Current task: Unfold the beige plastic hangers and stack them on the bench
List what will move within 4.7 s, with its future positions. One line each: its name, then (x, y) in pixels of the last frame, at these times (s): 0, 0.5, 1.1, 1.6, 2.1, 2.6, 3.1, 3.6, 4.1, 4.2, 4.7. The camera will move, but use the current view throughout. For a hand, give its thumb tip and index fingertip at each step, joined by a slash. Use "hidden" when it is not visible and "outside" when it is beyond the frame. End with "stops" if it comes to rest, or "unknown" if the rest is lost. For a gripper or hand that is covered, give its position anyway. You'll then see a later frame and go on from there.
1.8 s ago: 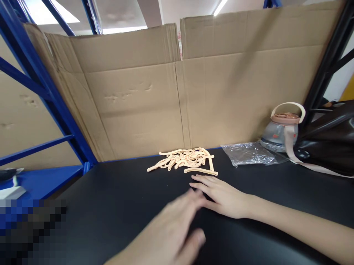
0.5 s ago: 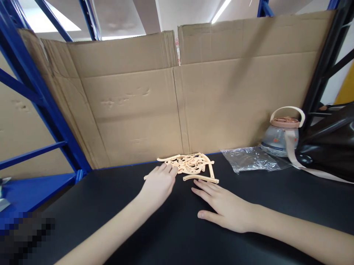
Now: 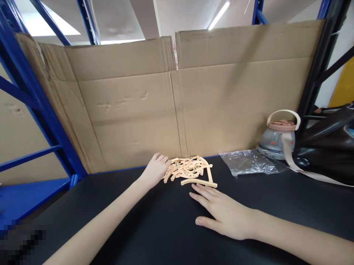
beige plastic hanger hook: hidden (201, 210) (186, 194) (193, 181) (217, 218) (214, 244) (215, 245) (214, 244) (222, 178) (221, 177) (213, 181)
beige plastic hanger arm: (199, 181) (199, 181) (199, 181) (199, 181) (199, 181) (199, 181) (191, 191) (192, 198) (194, 212) (191, 208) (178, 199)
left hand: (168, 164)/(169, 167) (190, 212)/(198, 205) (185, 191)/(181, 194) (174, 184)/(180, 187) (188, 204)/(190, 185) (187, 204)/(191, 187) (176, 191)/(180, 192) (178, 202)/(197, 203) (191, 213)/(191, 212) (190, 212)/(190, 211) (184, 200)/(177, 203)
right hand: (197, 223)/(190, 194) (196, 217)/(186, 193) (194, 209)/(197, 215) (195, 198)/(196, 202) (196, 220)/(196, 218) (199, 224)/(193, 225) (199, 225)/(193, 225) (198, 224)/(193, 223) (203, 178)/(203, 203) (202, 178)/(203, 202) (198, 189)/(202, 194)

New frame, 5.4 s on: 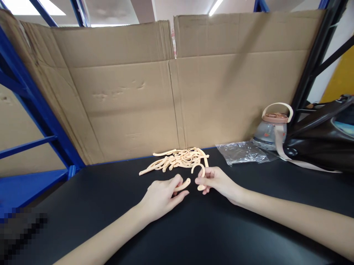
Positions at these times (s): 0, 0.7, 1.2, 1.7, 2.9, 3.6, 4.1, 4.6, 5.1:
beige plastic hanger hook: (202, 168) (206, 168) (201, 191) (203, 190) (198, 202) (196, 205) (194, 206) (197, 204) (197, 203)
beige plastic hanger arm: (176, 189) (176, 190) (167, 190) (165, 189) (164, 189) (164, 188) (165, 189) stops
right hand: (194, 182)/(198, 183) (196, 177)/(193, 184) (195, 189)/(185, 188) (198, 186)/(188, 185) (194, 191)/(186, 187) (192, 191)/(187, 188) (191, 197)/(189, 193) (191, 201)/(192, 200) (191, 198)/(182, 192)

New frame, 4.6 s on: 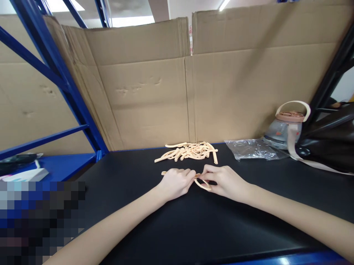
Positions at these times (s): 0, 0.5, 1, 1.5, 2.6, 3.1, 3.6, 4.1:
beige plastic hanger hook: (206, 188) (206, 186) (206, 182) (213, 158) (210, 162) stops
beige plastic hanger arm: (180, 175) (179, 175) (181, 176) (183, 174) (182, 174) (182, 175) (185, 176) (189, 178)
left hand: (193, 177)/(189, 180) (194, 176)/(191, 178) (197, 177)/(193, 177) (195, 175)/(193, 175) (197, 175)/(193, 176) (197, 176)/(193, 177) (198, 178)/(196, 179) (199, 179)/(196, 180)
right hand: (201, 184)/(201, 184) (201, 182)/(194, 177) (205, 175)/(197, 173) (204, 167)/(199, 168) (204, 169)/(199, 172) stops

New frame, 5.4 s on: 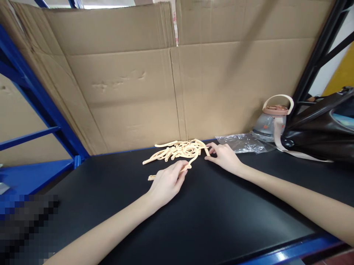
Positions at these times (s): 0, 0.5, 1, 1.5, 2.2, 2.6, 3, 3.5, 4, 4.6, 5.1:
beige plastic hanger hook: (195, 155) (191, 152) (173, 140) (178, 144) (184, 148) (188, 152) (189, 151) (191, 153) (188, 151) (190, 154) (193, 154)
beige plastic hanger arm: (170, 174) (169, 173) (159, 171) (164, 172) (165, 173) (167, 172) (168, 171) (170, 169) (169, 167) (169, 169) (170, 170)
beige plastic hanger arm: (206, 150) (209, 134) (202, 154) (197, 168) (198, 165) (199, 166) stops
left hand: (185, 171)/(188, 167) (184, 169)/(186, 165) (179, 162)/(176, 162) (179, 163)/(181, 168) (181, 162)/(178, 176) (183, 164)/(179, 177) (182, 164)/(178, 178) (183, 165)/(185, 174) (182, 164)/(188, 166) (184, 167)/(187, 172) (184, 167)/(189, 170)
right hand: (206, 157)/(205, 149) (218, 137)/(216, 135) (205, 154)/(203, 161) (199, 169)/(190, 166) (199, 166)/(195, 165) (199, 166)/(194, 165) (201, 166)/(194, 165) (201, 168)/(191, 165) (203, 168)/(195, 168) stops

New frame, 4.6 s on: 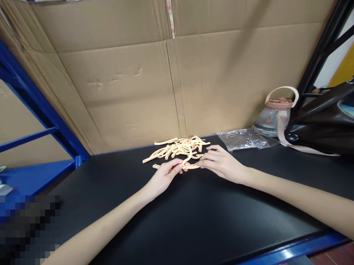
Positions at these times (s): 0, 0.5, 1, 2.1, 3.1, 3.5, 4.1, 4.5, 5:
beige plastic hanger hook: (190, 152) (192, 152) (191, 154) (195, 157) (194, 155) (190, 151) (191, 136) (193, 157) (209, 132)
beige plastic hanger arm: (169, 168) (170, 168) (169, 169) (171, 172) (170, 173) (168, 174) (175, 169) (172, 173) (186, 163)
beige plastic hanger arm: (200, 165) (201, 165) (200, 168) (202, 166) (202, 166) (202, 165) (203, 165) (206, 169) (218, 158)
left hand: (183, 165)/(187, 169) (184, 165)/(189, 168) (186, 167)/(190, 170) (188, 172)/(192, 177) (186, 168)/(191, 169) (188, 167)/(191, 164) (183, 166)/(186, 163) (188, 172)/(191, 171) (185, 168)/(186, 164)
right hand: (203, 165)/(197, 167) (203, 165)/(196, 167) (202, 168)/(195, 171) (206, 166)/(194, 171) (202, 168)/(196, 171) (201, 166)/(193, 164) (201, 163)/(198, 161) (198, 172)/(195, 167) (206, 154)/(205, 157)

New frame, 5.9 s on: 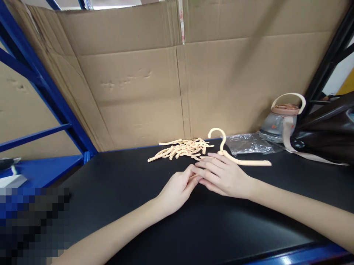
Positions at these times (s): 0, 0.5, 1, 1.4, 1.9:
beige plastic hanger hook: (222, 132) (222, 138) (230, 132) (229, 133) (227, 134)
beige plastic hanger arm: (196, 173) (201, 171) stops
beige plastic hanger arm: (247, 162) (254, 159) (252, 165) (249, 162) (248, 163)
small beige plastic hanger clip: hidden hidden (191, 141) (180, 133) (165, 143)
left hand: (199, 175)/(198, 180) (172, 155)/(173, 152) (193, 141)/(190, 140) (171, 133)/(175, 135) (165, 148)/(160, 148)
right hand: (203, 180)/(195, 173) (202, 172)/(202, 169) (204, 167)/(204, 168) (205, 167)/(204, 169) (205, 168)/(203, 171)

